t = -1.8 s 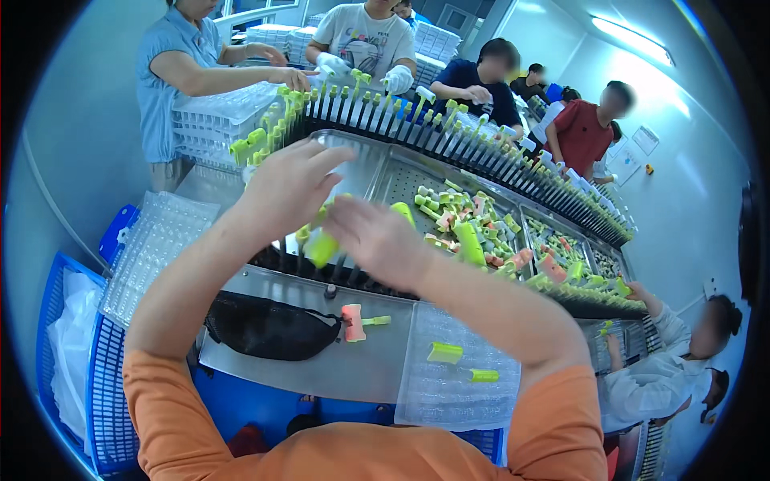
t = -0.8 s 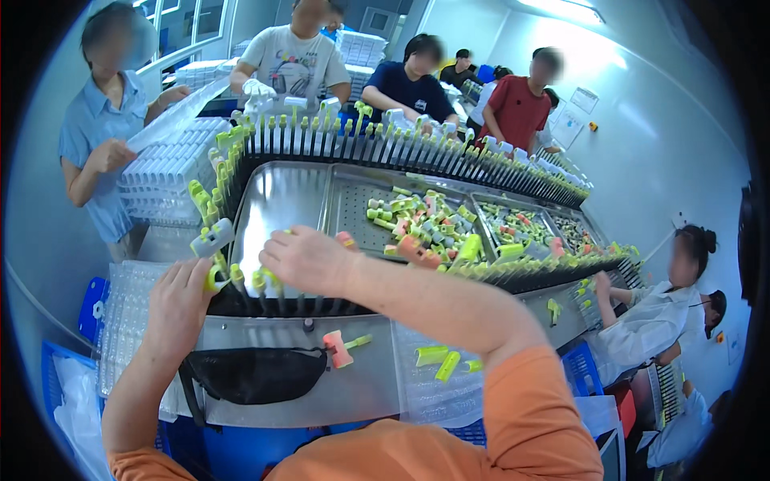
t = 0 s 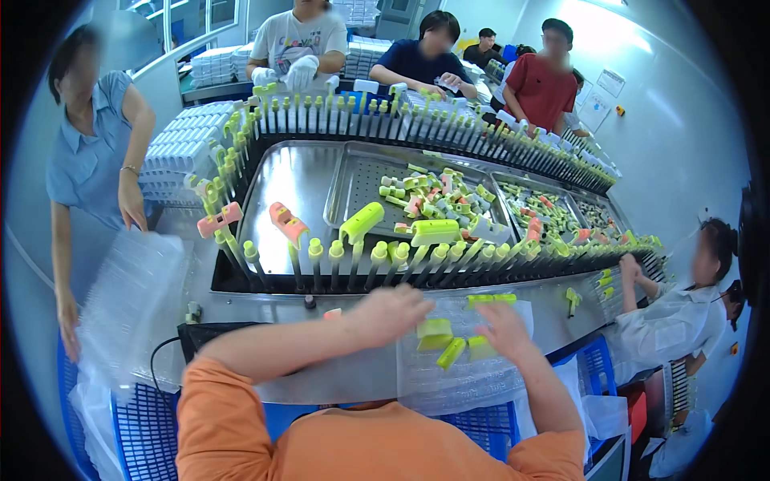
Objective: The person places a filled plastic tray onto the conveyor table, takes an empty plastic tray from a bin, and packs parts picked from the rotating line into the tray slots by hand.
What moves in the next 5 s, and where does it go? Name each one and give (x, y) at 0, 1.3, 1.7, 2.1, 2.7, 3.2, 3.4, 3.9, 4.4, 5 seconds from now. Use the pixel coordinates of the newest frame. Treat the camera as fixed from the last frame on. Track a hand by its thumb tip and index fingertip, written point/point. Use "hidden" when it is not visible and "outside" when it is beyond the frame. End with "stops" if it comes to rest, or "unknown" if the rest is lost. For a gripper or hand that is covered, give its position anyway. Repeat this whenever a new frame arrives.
lime green plastic shell: (434, 327) (436, 318) (436, 318) (436, 318) (436, 318) (436, 318) (436, 318) (436, 318) (436, 318) (436, 310)
lime green plastic shell: hidden (510, 344) (490, 319) (458, 301) (465, 302) stops
lime green plastic shell: hidden (418, 322) (437, 309) (367, 277) (407, 355) (418, 355) (418, 359) (455, 395) (455, 412) (505, 350)
green part holder with stem: hidden hidden hidden hidden (266, 248) (203, 182) (207, 106) (391, 172) hidden hidden
left hand: (414, 322)/(423, 304) (407, 334)/(420, 307) (434, 323)/(438, 302) (370, 289)/(362, 259) (246, 239)/(256, 225) (210, 191)/(207, 190) (228, 126)/(227, 130) (388, 168)/(368, 167) (456, 338)/(471, 331) (427, 322)/(433, 309)
right hand: (476, 330)/(477, 303) (506, 352)/(514, 334) (486, 331)/(492, 312) (460, 309)/(456, 290) (400, 363)/(395, 340) (414, 359)/(414, 340) (417, 361)/(415, 343) (452, 397)/(447, 380) (453, 425)/(443, 392) (498, 357)/(510, 331)

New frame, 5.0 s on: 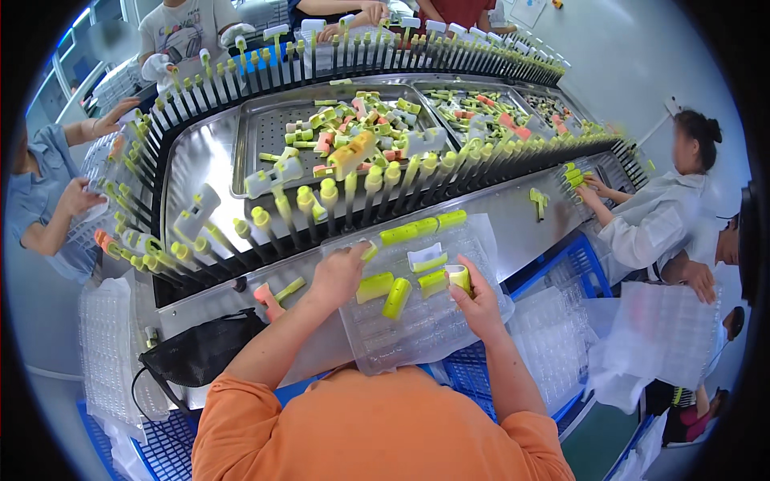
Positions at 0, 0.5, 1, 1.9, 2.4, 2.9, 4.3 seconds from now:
lime green plastic shell: (397, 236) (397, 236) (397, 236) (357, 220) (353, 245) (346, 248) (346, 248)
lime green plastic shell: (457, 280) (473, 278) (469, 288) (461, 282) (395, 235) (369, 237) (384, 237)
left hand: (362, 267)/(364, 251) (357, 261)/(359, 232) (358, 257)/(359, 240) (351, 239)/(348, 216) (352, 263)/(353, 249) (369, 300)/(373, 281) (363, 282)/(357, 262)
right hand: (451, 290)/(459, 256) (475, 269)/(474, 254) (474, 280)/(470, 267) (460, 295)/(456, 270) (387, 250)/(399, 220) (381, 245)/(375, 226) (438, 264)/(432, 247)

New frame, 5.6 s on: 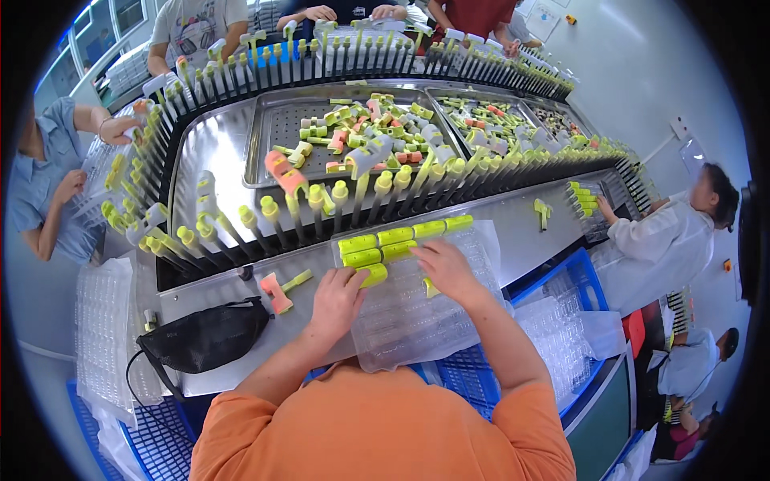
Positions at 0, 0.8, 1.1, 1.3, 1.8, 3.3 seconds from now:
lime green plastic shell: (431, 286) (428, 265) (397, 263) (404, 265) stops
lime green plastic shell: hidden hidden hidden hidden (473, 135) (411, 278)
left hand: (365, 295)/(368, 273) (363, 298)/(363, 285) (362, 297)/(363, 284) (360, 298)/(360, 284) (345, 300)/(341, 281) (363, 306)/(364, 299)
right hand: (424, 267)/(413, 252) (432, 282)/(427, 263) (401, 272)/(393, 254) (416, 257)/(414, 233) (477, 147)/(478, 124) (390, 317)/(385, 290)

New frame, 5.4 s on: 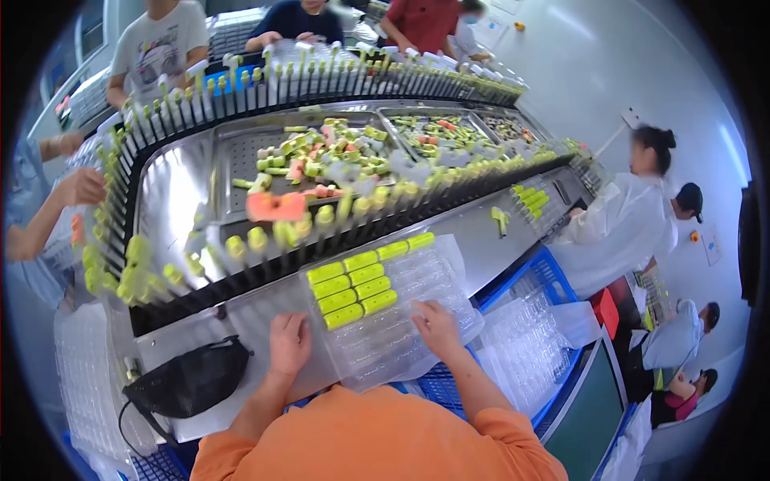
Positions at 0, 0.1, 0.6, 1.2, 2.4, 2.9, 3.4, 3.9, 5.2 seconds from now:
left hand: (306, 328)/(308, 317) (303, 328)/(305, 319) (292, 320)/(293, 319) (275, 316)/(275, 319) (297, 308)/(293, 302) (308, 300)/(297, 291) (304, 302)/(294, 291) (300, 306)/(291, 297) (297, 305)/(290, 296)
right hand: (416, 311)/(419, 305) (423, 312)/(427, 294) (424, 295)/(437, 267) (439, 291)/(445, 265) (452, 268)/(452, 265) (459, 269)/(461, 272) (450, 254)/(458, 253) (432, 235)/(438, 235) (472, 283)/(474, 273)

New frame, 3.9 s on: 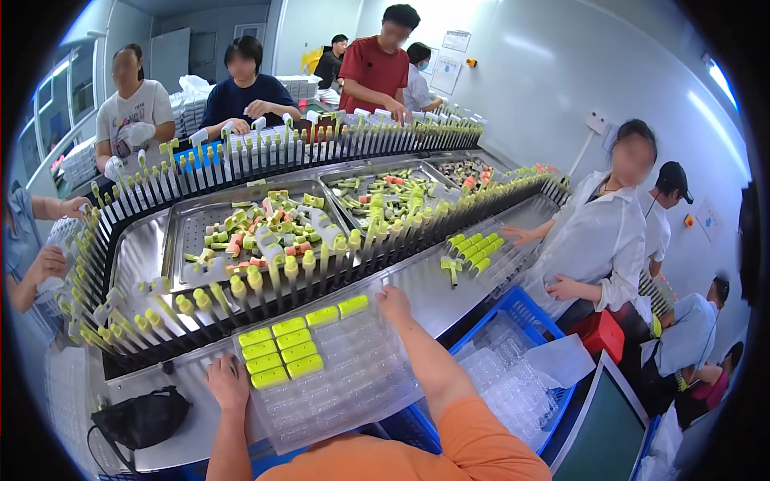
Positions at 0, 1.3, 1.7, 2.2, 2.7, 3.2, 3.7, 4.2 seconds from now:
right hand: (375, 295)/(383, 293) (414, 340)/(418, 329) (411, 323)/(414, 310) (413, 322)/(419, 303) (420, 319)/(425, 300) (417, 322)/(425, 304) (406, 327)/(416, 308) unknown

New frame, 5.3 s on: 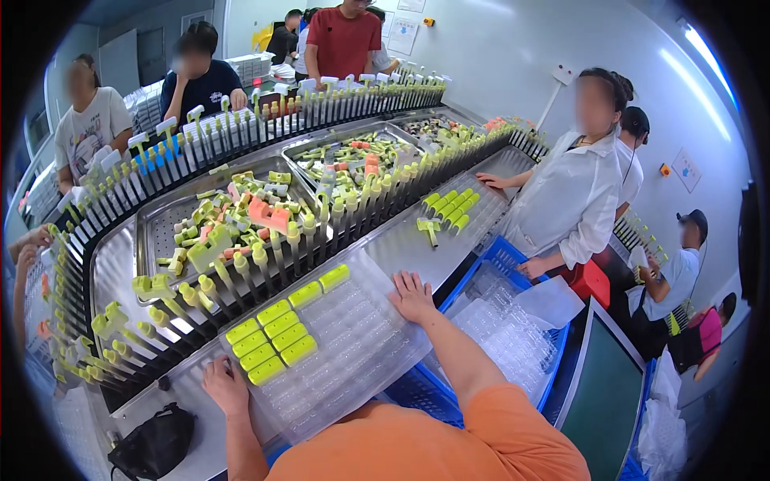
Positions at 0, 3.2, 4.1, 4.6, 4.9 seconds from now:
left hand: (232, 370)/(226, 360) outside (212, 377)/(199, 362) (231, 375)/(219, 367) (236, 378)/(218, 363)

